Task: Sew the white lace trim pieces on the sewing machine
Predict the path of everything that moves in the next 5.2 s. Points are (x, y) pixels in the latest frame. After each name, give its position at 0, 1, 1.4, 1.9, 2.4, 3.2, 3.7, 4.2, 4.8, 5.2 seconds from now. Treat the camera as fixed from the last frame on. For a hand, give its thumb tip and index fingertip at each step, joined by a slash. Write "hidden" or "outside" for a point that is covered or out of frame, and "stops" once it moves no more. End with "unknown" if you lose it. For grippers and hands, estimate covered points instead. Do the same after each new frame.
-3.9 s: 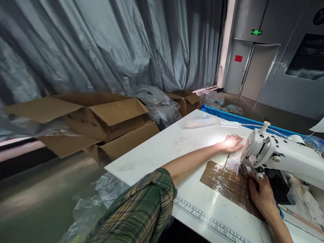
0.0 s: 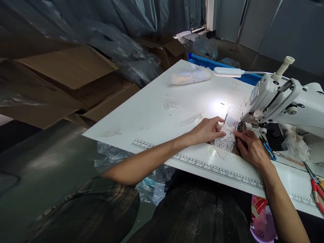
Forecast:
left hand: (225, 134)/(225, 123) (224, 134)/(224, 123) (224, 135)/(223, 123) (225, 134)/(223, 123) (221, 133)/(222, 122) (231, 139)/(231, 136) (233, 136)/(237, 132) (233, 136)/(237, 132) (234, 137)/(233, 135) (233, 139)/(234, 133)
right hand: (238, 140)/(232, 132) (240, 141)/(232, 133) (241, 143)/(231, 137) (238, 147)/(229, 141) (238, 146)/(229, 141) (238, 147)/(228, 141) (240, 144)/(232, 137) stops

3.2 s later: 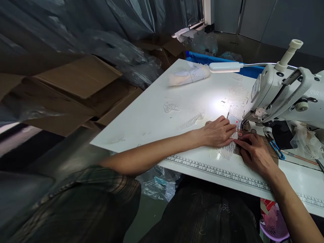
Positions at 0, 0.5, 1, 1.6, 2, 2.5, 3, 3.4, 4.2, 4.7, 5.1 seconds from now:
white fringed lace piece: (231, 140) (233, 137) (233, 136) (234, 136) (234, 137) (237, 135) (235, 128) (236, 130) (236, 129) stops
left hand: (234, 139)/(234, 135) (236, 135)/(240, 130) (236, 136)/(240, 130) (237, 136)/(236, 134) (236, 138)/(238, 132) (239, 132)/(238, 127) (233, 117)/(237, 113) (234, 127)/(236, 126) (235, 137)/(234, 139) (236, 137)/(235, 140) (236, 140)/(233, 142)
right hand: (242, 146)/(231, 140) (244, 143)/(236, 136) (244, 143)/(235, 137) (244, 142)/(236, 137) (244, 142)/(237, 135) (244, 139)/(239, 129) (252, 138)/(250, 126) (252, 138)/(250, 128) (242, 141)/(239, 141) (242, 147)/(234, 143) (249, 137)/(244, 132)

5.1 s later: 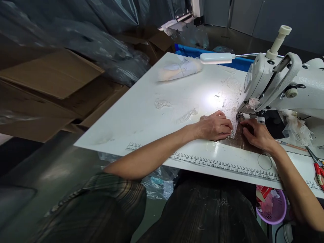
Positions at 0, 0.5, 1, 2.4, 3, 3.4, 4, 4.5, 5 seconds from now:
white fringed lace piece: (230, 120) (231, 121) (231, 117) (231, 109) (230, 106) (229, 102) (226, 102) (230, 100) (230, 100)
white fringed lace piece: (174, 110) (174, 110) (174, 110) (174, 110) (174, 110) (174, 110) (174, 110) (164, 99) (220, 170)
left hand: (231, 132)/(228, 135) (229, 136)/(228, 137) (228, 138)/(226, 137) (230, 134)/(229, 126) (231, 132)/(232, 121) (232, 129)/(236, 116) (223, 116)/(218, 109) (165, 96)/(167, 98) (224, 158)/(219, 157)
right hand: (244, 130)/(239, 125) (242, 134)/(233, 130) (242, 133)/(233, 128) (241, 130)/(234, 123) (249, 116)/(243, 125) (249, 125)/(246, 124) (246, 129)/(244, 127) (243, 133)/(239, 130) (226, 170)/(225, 167)

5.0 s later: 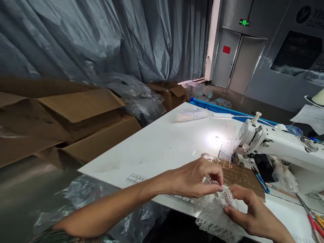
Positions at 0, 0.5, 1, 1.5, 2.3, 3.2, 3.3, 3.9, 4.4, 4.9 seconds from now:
white fringed lace piece: (218, 211) (230, 172) (234, 174) (222, 171) (220, 170) (219, 172) (219, 171) (221, 172) (222, 173) (223, 175)
left hand: (224, 191)/(220, 190) (221, 161)/(222, 157) (224, 177)/(226, 169) (223, 166)/(222, 154) (216, 164)/(217, 152) (217, 160)/(218, 153) (217, 155)/(217, 150) (216, 185)/(217, 182) (217, 182)/(215, 183) (227, 170)/(228, 166)
right hand: (224, 209)/(222, 207) (240, 170)/(240, 171) (244, 167)/(249, 172) (231, 164)/(230, 165) (234, 171)/(228, 163) (233, 181)/(225, 176) stops

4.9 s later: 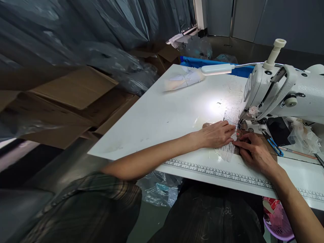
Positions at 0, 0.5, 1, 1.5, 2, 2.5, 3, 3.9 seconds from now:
white fringed lace piece: (229, 142) (230, 137) (230, 137) (231, 137) (234, 135) (234, 133) (234, 130) (233, 126)
left hand: (233, 138)/(234, 133) (234, 133)/(238, 128) (233, 133)/(237, 129) (233, 133)/(238, 129) (234, 134)/(234, 135) (234, 137)/(235, 131) (235, 129)/(237, 121) (233, 134)/(231, 137)
right hand: (239, 147)/(230, 143) (242, 144)/(232, 137) (241, 144)/(232, 137) (242, 143)/(232, 137) (242, 143)/(233, 138) (242, 140)/(235, 133) (243, 138)/(237, 128) (237, 145)/(238, 134)

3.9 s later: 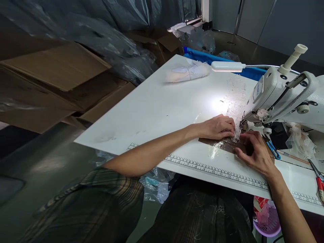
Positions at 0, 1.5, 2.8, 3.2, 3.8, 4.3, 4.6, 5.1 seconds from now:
white fringed lace piece: (235, 126) (235, 128) (235, 128) (236, 126) (235, 123) (235, 117) (235, 116) (235, 113)
left hand: (234, 134)/(232, 137) (232, 136)/(229, 140) (230, 146)/(232, 143) (232, 143)/(230, 143) (231, 143)/(233, 140) (231, 141)/(235, 136) (232, 141)/(236, 133) (234, 139)/(237, 129)
right hand: (238, 146)/(239, 135) (244, 146)/(235, 141) (243, 141)/(235, 135) (243, 140)/(235, 135) (244, 139)/(236, 132) (243, 138)/(237, 129) (243, 139)/(236, 131) (248, 136)/(243, 133)

